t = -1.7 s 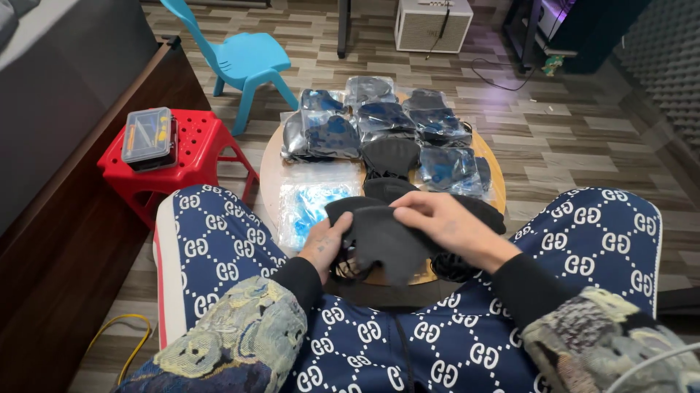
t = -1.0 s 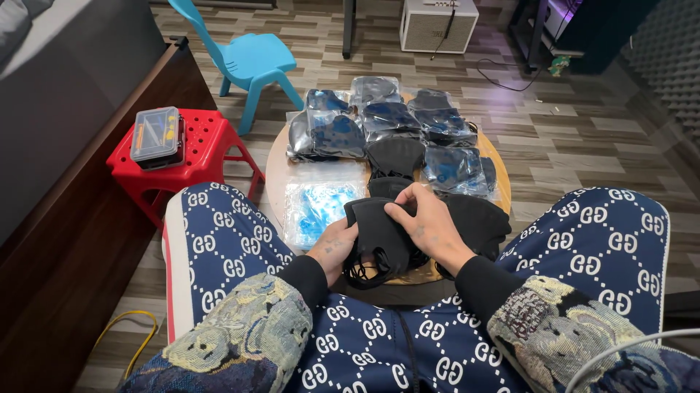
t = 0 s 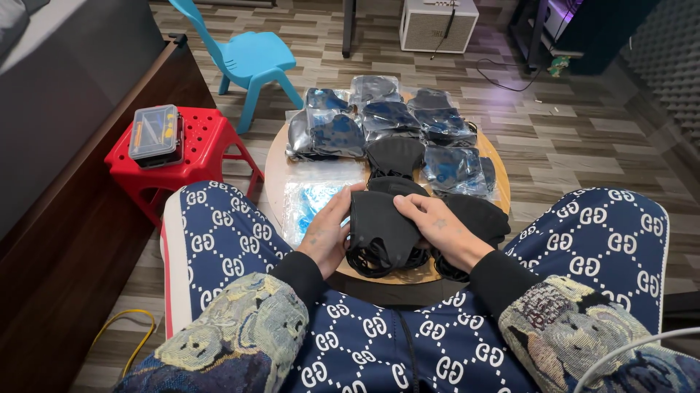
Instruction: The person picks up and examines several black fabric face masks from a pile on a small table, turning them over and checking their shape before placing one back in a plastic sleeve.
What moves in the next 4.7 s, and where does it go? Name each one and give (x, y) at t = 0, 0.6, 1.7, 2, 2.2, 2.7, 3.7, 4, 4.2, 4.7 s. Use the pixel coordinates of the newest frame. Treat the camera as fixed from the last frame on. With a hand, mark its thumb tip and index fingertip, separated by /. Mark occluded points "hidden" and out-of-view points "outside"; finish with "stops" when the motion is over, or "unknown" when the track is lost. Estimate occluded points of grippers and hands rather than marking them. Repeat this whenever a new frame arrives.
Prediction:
stack of black fabric masks: (382, 229) (381, 233) (360, 231) (360, 230) (357, 227) (371, 230) (386, 229) (385, 224) (385, 224) (384, 231)
black fabric mask: (384, 226) (383, 229) (362, 228) (362, 227) (359, 223) hidden hidden hidden hidden hidden
black fabric mask: hidden hidden (468, 221) (457, 218) (423, 205) (381, 232) (387, 227) (386, 222) (386, 222) (386, 227)
left hand: (347, 188)/(364, 185) (370, 203)/(374, 218) (352, 213)/(340, 219) (352, 211)/(344, 218) (346, 207)/(339, 217) (376, 210)/(368, 213) (369, 198)/(374, 210) (347, 190)/(363, 184) (350, 191)/(365, 185) (378, 206)/(379, 215)
right hand: (396, 198)/(396, 218) (391, 198)/(389, 216) (410, 215)/(423, 194) (409, 192)/(418, 184) (432, 176)/(436, 175) (385, 209)/(385, 201) (394, 198)/(395, 219) (401, 196)/(395, 216) (397, 197)/(391, 216) (393, 198)/(394, 216)

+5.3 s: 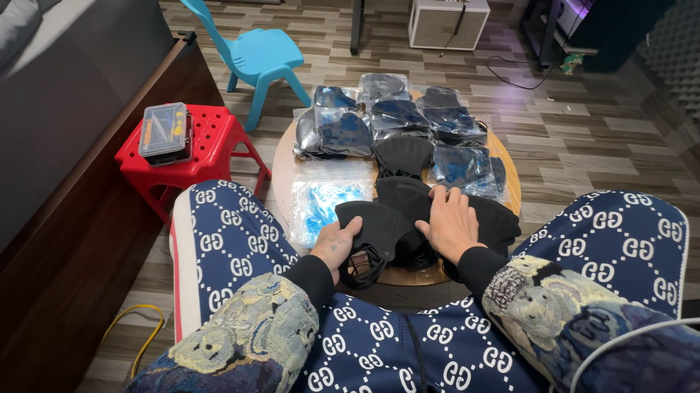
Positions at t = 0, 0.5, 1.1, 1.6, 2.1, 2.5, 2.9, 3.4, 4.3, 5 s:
stack of black fabric masks: (373, 231) (372, 232) (367, 227) (380, 230) (389, 233) (390, 228) (390, 225) (391, 225) (376, 228) (375, 229)
black fabric mask: (485, 223) (485, 223) (447, 198) (393, 232) (394, 231) (394, 225) (391, 221) (393, 222) (378, 223) (377, 224)
left hand: (362, 215)/(355, 222) (368, 215)/(354, 222) (357, 209)/(345, 216) (389, 207)/(380, 215) (390, 207)/(385, 216) (379, 199)/(380, 213) (350, 182)/(370, 179) (352, 181)/(376, 183) (366, 212)/(357, 223) (367, 209)/(356, 220)
right hand: (419, 224)/(434, 198) (430, 212)/(441, 198) (465, 173)/(463, 169) (403, 211)/(406, 202) (404, 211)/(411, 208) (401, 199)/(409, 203) (406, 198)/(407, 218) (405, 201)/(404, 222) (418, 220)/(424, 205) (427, 205)/(438, 192)

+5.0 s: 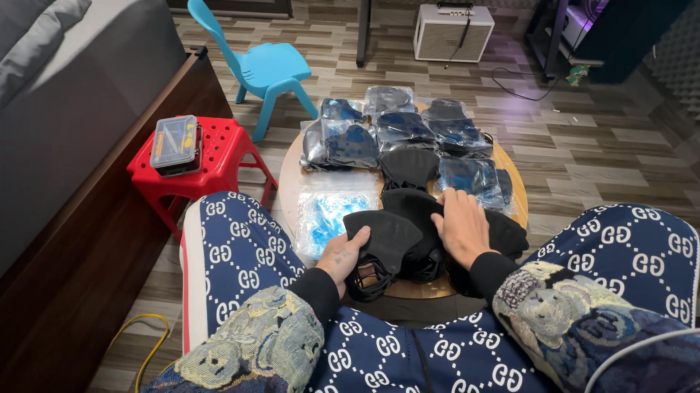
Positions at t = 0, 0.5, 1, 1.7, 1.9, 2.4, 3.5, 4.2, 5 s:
stack of black fabric masks: (382, 242) (373, 237) (385, 243) (398, 244) (399, 242) (399, 238) (396, 246) (379, 244) (379, 240)
black fabric mask: (493, 234) (434, 203) (399, 244) (403, 243) (402, 241) (400, 237) (399, 243) (381, 240) (381, 237)
black fabric mask: hidden hidden hidden hidden hidden hidden hidden (489, 235) (432, 215)
left hand: (374, 223)/(362, 233) (360, 219)/(353, 230) (390, 219)/(386, 228) (387, 208)/(385, 227) (393, 216)/(386, 226) (363, 199)/(380, 194) (394, 225)/(388, 233) (375, 229)/(362, 233) (373, 227)/(361, 233)
right hand: (434, 219)/(444, 205) (455, 189)/(463, 182) (410, 221)/(407, 218) (410, 222)/(417, 212) (410, 214)/(411, 225) (410, 211)/(405, 231) (402, 213)/(405, 228) (425, 236)/(438, 206) (441, 191)/(438, 187)

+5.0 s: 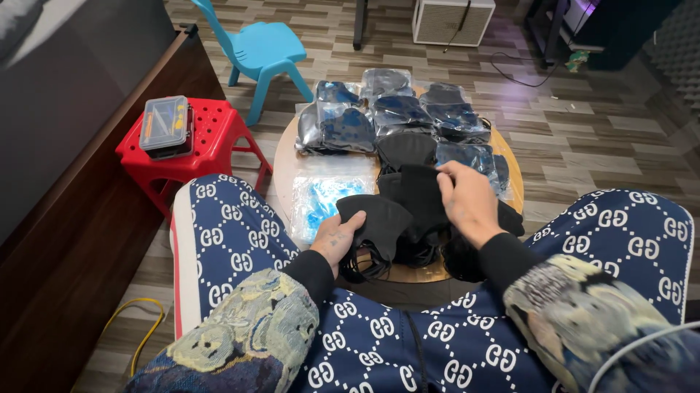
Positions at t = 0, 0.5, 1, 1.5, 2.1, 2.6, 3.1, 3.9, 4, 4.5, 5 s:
stack of black fabric masks: (374, 225) (362, 219) (383, 229) (393, 230) (393, 224) (400, 234) (401, 216) (411, 219) stops
black fabric mask: (376, 222) (359, 214) hidden hidden hidden hidden hidden hidden hidden hidden hidden
black fabric mask: (428, 200) (409, 225) (396, 233) (397, 230) (394, 223) (401, 234) (401, 216) (411, 216) stops
left hand: (368, 212)/(356, 218) (363, 206)/(350, 212) (388, 208)/(379, 212) (385, 201)/(380, 212) (359, 182)/(375, 178) (389, 207)/(383, 199) (378, 206)/(370, 204) (328, 210)/(308, 202) (322, 209)/(303, 202) (315, 194)/(297, 196) (320, 185)/(307, 184)
right hand: (437, 175)/(434, 171) (428, 195)/(422, 196) (401, 206)/(412, 202) (400, 200)/(409, 199) (406, 192)/(407, 216) (401, 198)/(407, 215) (402, 194)/(407, 200) (415, 198)/(420, 202) stops

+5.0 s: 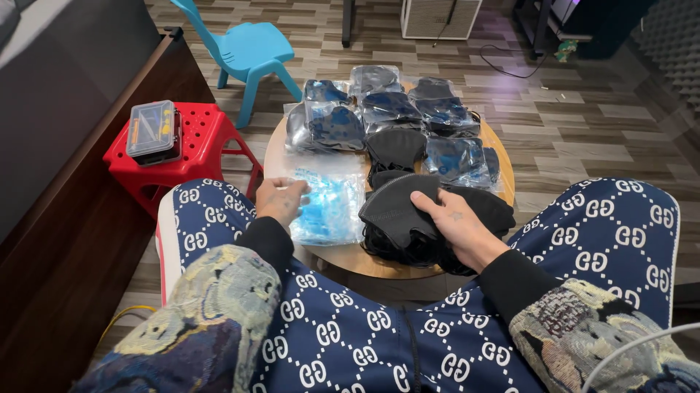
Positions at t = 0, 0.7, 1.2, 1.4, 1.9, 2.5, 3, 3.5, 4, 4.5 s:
stack of black fabric masks: (401, 211) (426, 161) (417, 212) (411, 219) (396, 232) (395, 211) (394, 209) (351, 167) (392, 162) (393, 164)
black fabric mask: (401, 209) (426, 159) hidden hidden hidden hidden hidden hidden hidden hidden
clear plastic sleeve: (326, 203) (364, 211) (379, 229) (377, 231) (381, 230) (389, 208) (388, 206) (346, 167) (389, 157) (389, 160)
left hand: (311, 185)/(298, 184) (363, 190)/(354, 190) (386, 210)/(377, 206) (384, 211)/(374, 205) (393, 200)/(383, 169) (381, 195)/(365, 193) (386, 195)/(377, 200) (345, 162)/(339, 169) (368, 160)/(366, 165) (381, 166)/(378, 167)
right hand: (404, 193)/(411, 194) (436, 142)/(437, 135) (407, 194)/(419, 196) (404, 209)/(415, 208) (401, 216)/(406, 219) (406, 192)/(409, 199) (398, 191)/(398, 198) (437, 180)/(431, 188) (407, 186)/(413, 196) (415, 169)/(413, 179)

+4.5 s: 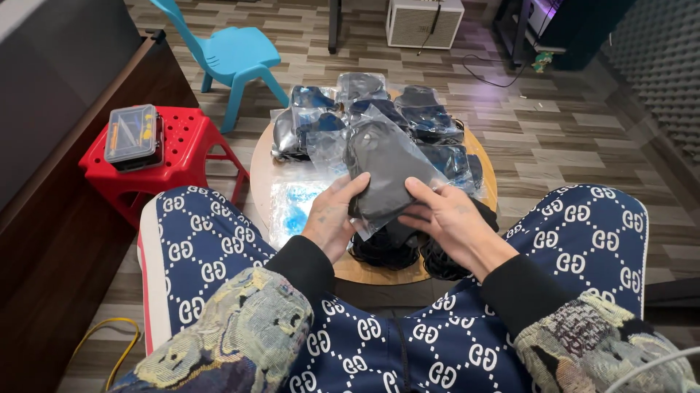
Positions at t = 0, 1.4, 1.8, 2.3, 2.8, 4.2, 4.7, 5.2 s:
black fabric mask: hidden (466, 218) (466, 218) (466, 218) (466, 218) (466, 218) (405, 202) (371, 225)
left hand: (370, 173)/(367, 173) (327, 183)/(329, 184) (329, 185)/(331, 186) (328, 187)/(329, 187) (325, 189)/(327, 188) (336, 206)/(337, 209) (352, 198)/(347, 202) (372, 207)/(364, 216)
right hand: (404, 176)/(402, 185) outside outside unknown

